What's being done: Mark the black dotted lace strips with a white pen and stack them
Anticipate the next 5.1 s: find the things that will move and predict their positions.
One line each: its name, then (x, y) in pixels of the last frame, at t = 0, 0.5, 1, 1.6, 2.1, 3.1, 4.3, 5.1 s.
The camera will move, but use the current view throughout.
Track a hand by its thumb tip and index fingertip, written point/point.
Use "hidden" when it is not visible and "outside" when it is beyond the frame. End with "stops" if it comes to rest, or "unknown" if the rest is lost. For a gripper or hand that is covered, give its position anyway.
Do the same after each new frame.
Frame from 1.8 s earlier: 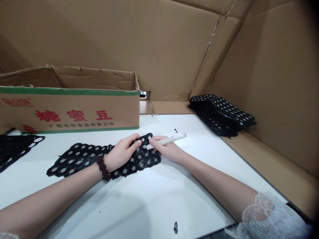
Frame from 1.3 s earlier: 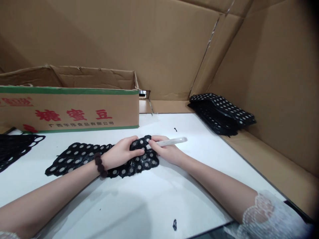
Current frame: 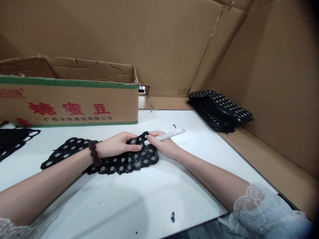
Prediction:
white pen: (166, 136) (167, 136) (167, 139) (153, 141) (166, 135) (167, 139) (167, 135) (167, 140)
left hand: (143, 148)/(142, 150) (143, 146)/(142, 149) (143, 145)/(141, 148) (142, 143)/(144, 144) (142, 140)/(135, 140) (142, 146)/(141, 148) (141, 147)/(139, 147) (139, 145)/(141, 145)
right hand: (149, 137)/(156, 144) (149, 137)/(157, 144) (148, 138)/(157, 144) (146, 135)/(147, 139) (151, 134)/(157, 143) (149, 137)/(155, 145) (148, 136)/(151, 145) (148, 138)/(150, 149)

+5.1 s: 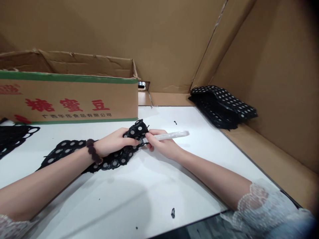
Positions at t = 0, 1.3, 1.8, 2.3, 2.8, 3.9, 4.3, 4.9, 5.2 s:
white pen: (167, 136) (171, 131) (175, 129) (174, 132) (170, 136) (176, 126) (174, 128) (171, 136) (158, 147)
left hand: (139, 142)/(141, 142) (142, 136)/(129, 135) (146, 135)/(143, 138) (146, 133)/(144, 140) (144, 136)/(146, 142) (143, 132)/(138, 139) (148, 137)/(144, 139) (147, 138)/(143, 140) (147, 137)/(146, 139)
right hand: (148, 134)/(150, 146) (153, 128)/(159, 137) (156, 124)/(158, 135) (155, 126)/(154, 137) (150, 129)/(150, 138) (157, 122)/(154, 134) (154, 127)/(152, 136) (150, 132)/(151, 140) (147, 131)/(150, 135)

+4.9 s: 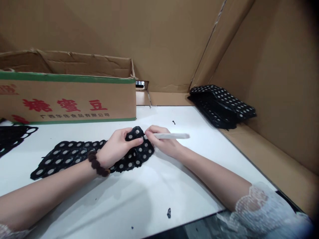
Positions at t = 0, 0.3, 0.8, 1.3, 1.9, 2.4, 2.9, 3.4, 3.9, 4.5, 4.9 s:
black dotted lace strip: (97, 156) (95, 157) (101, 159) (102, 160) (101, 160) (101, 160) (101, 162) stops
white pen: (168, 136) (156, 147) (172, 126) (171, 130) (172, 131) (168, 139) (161, 142) (170, 133) (171, 135) (160, 149) (176, 132)
left hand: (144, 139)/(141, 141) (144, 138)/(144, 139) (142, 135)/(143, 133) (145, 142)/(143, 141) (144, 140)/(141, 142) (143, 141)/(142, 142) (144, 139)/(142, 141) (145, 139)/(144, 138) (143, 137)/(141, 140) (144, 139)/(142, 143) (146, 137)/(143, 141)
right hand: (147, 132)/(149, 140) (144, 131)/(148, 136) (152, 127)/(155, 137) (149, 131)/(155, 140) (150, 130)/(151, 140) (147, 134)/(153, 142) (146, 131)/(151, 138) (149, 131)/(152, 140) (149, 130)/(150, 140) (145, 134)/(148, 139) (155, 124)/(159, 133)

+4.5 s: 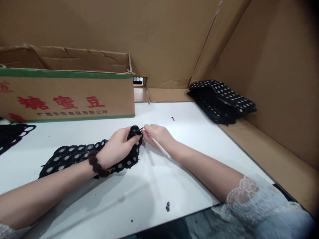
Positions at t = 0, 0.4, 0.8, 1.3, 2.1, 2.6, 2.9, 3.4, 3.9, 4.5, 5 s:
black dotted lace strip: (97, 158) (98, 159) (104, 159) (105, 157) (101, 157) (101, 157) (101, 157) (100, 157) (103, 158) (99, 159) (98, 156)
white pen: (158, 145) (174, 128) (159, 118) (158, 123) stops
small black ring piece: hidden hidden hidden hidden hidden hidden hidden hidden (134, 125) (124, 121) hidden
left hand: (142, 136)/(140, 140) (144, 134)/(141, 137) (141, 129)/(142, 130) (141, 125)/(143, 125) (143, 133)/(144, 139) (139, 131)/(140, 137) (142, 136)/(140, 142) (142, 132)/(139, 138) (135, 124)/(135, 132) (125, 118)/(126, 123) (144, 134)/(144, 141)
right hand: (143, 131)/(147, 136) (153, 120)/(157, 130) (165, 119)/(162, 118) (147, 127)/(154, 134) (147, 134)/(152, 140) (146, 137)/(153, 142) (147, 133)/(154, 140) (147, 132)/(153, 138) (149, 128)/(152, 143) (146, 140)/(152, 145) (147, 134)/(147, 139)

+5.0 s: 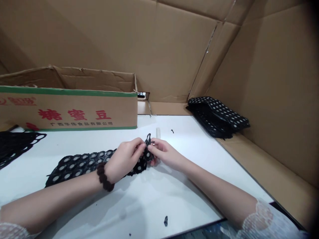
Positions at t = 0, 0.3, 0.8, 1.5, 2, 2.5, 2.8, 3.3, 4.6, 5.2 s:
black dotted lace strip: (103, 165) (101, 165) (101, 164) (101, 167) (101, 166) (111, 171) (116, 174) (112, 173) (108, 171) (112, 169)
left hand: (146, 146)/(145, 152) (142, 141)/(140, 149) (148, 150)/(143, 157) (113, 105)/(115, 109) (101, 84)/(92, 84) (149, 147)/(138, 152) (148, 149)/(143, 158) (148, 155)/(139, 156) (148, 157)/(143, 161) (137, 144)/(134, 149)
right hand: (148, 146)/(148, 151) (148, 145)/(150, 151) (149, 142)/(151, 150) (153, 148)/(155, 153) (150, 146)/(151, 145) (152, 155)/(148, 150) (151, 155)/(148, 155) (148, 151)/(150, 157) (148, 146)/(149, 156) (150, 141)/(151, 152)

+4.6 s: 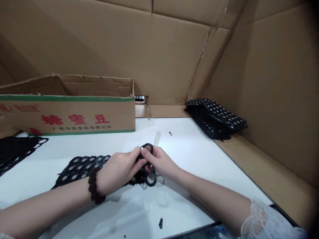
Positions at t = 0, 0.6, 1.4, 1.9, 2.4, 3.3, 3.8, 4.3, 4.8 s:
black dotted lace strip: (104, 172) (108, 170) (112, 167) (103, 168) (101, 168) (103, 168) (110, 168) (119, 167) (115, 173)
small black ring piece: hidden (135, 145) (115, 131) hidden hidden (65, 67) hidden hidden hidden
left hand: (143, 159)/(139, 162) (133, 145)/(130, 150) (118, 133)/(119, 139) (138, 163)/(136, 167) (137, 157)/(139, 161) (58, 65)/(57, 73) (124, 122)/(124, 123) (129, 125)/(130, 131) (124, 125)/(120, 127)
right hand: (143, 148)/(145, 158) (145, 143)/(147, 153) (145, 146)/(150, 146) (141, 150)/(147, 149) (139, 153)/(147, 149) (144, 152)/(147, 153) (148, 145)/(152, 144) (139, 168)/(134, 150) (102, 221)/(122, 157)

